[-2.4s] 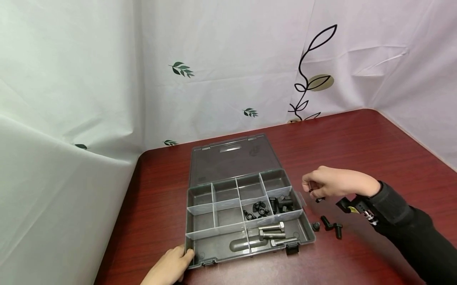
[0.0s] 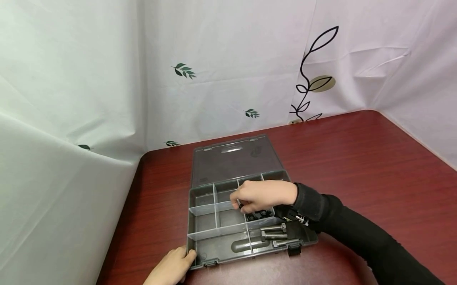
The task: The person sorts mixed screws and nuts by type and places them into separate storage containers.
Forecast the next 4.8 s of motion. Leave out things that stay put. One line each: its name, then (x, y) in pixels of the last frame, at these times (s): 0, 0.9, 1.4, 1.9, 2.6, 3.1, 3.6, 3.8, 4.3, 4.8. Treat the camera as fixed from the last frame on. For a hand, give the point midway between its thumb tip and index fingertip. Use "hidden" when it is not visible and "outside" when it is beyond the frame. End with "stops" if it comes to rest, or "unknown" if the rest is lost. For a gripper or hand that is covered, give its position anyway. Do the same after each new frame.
short black bolt: (241, 206) (240, 218) stops
right hand: (236, 213) (222, 212) (225, 210) (242, 203) (270, 194) (304, 199) (319, 217) (320, 225) (326, 231) (324, 226)

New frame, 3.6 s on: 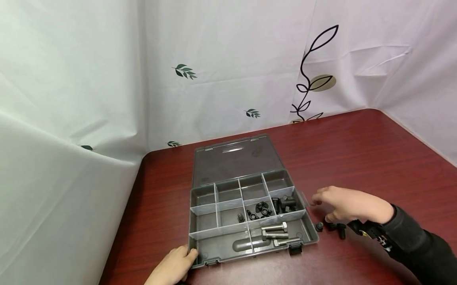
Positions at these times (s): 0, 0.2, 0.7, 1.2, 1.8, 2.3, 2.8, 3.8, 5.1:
short black bolt: (319, 226) (319, 226) (319, 226) (321, 222) (315, 199) (288, 197) (273, 197) (243, 202) (235, 221)
right hand: (320, 217) (321, 225) (326, 230) (325, 225) (315, 204) (286, 199) (270, 200) (239, 205) (220, 206)

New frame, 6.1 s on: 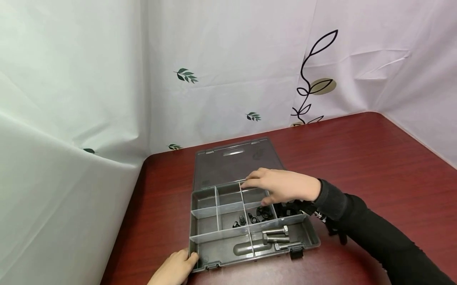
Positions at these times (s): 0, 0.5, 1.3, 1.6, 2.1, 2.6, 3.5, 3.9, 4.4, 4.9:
black hex bolt: (332, 229) (332, 229) (332, 229) (332, 229) (330, 226) (329, 224) (309, 200) (295, 197) (277, 198) (257, 204)
right hand: (249, 197) (272, 193) (313, 207) (324, 224) (331, 231) (330, 229) (310, 203) (295, 200) (277, 201) (255, 209)

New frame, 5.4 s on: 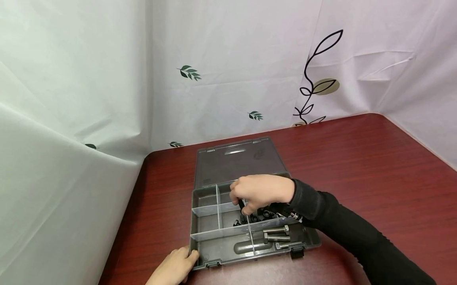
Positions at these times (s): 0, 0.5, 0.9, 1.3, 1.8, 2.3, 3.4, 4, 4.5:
black hex bolt: (242, 206) (232, 207) (228, 223) stops
right hand: (237, 212) (227, 213) (220, 209) (226, 207) (242, 203) (267, 195) (310, 200) (330, 227) (343, 239)

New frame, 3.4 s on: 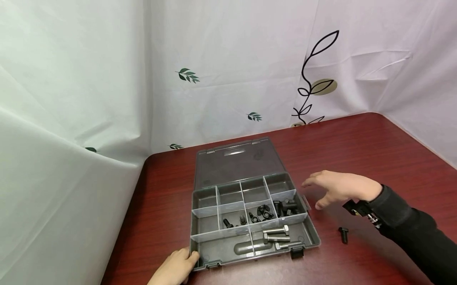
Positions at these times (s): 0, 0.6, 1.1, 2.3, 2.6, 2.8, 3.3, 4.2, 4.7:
black hex bolt: (343, 234) (343, 234) (343, 237) (341, 226) (336, 213) (329, 209) (303, 196) (268, 197) (252, 201)
right hand: (308, 200) (329, 227) (341, 239) (349, 227) (343, 215) (335, 209) (310, 196) (270, 202) (254, 207)

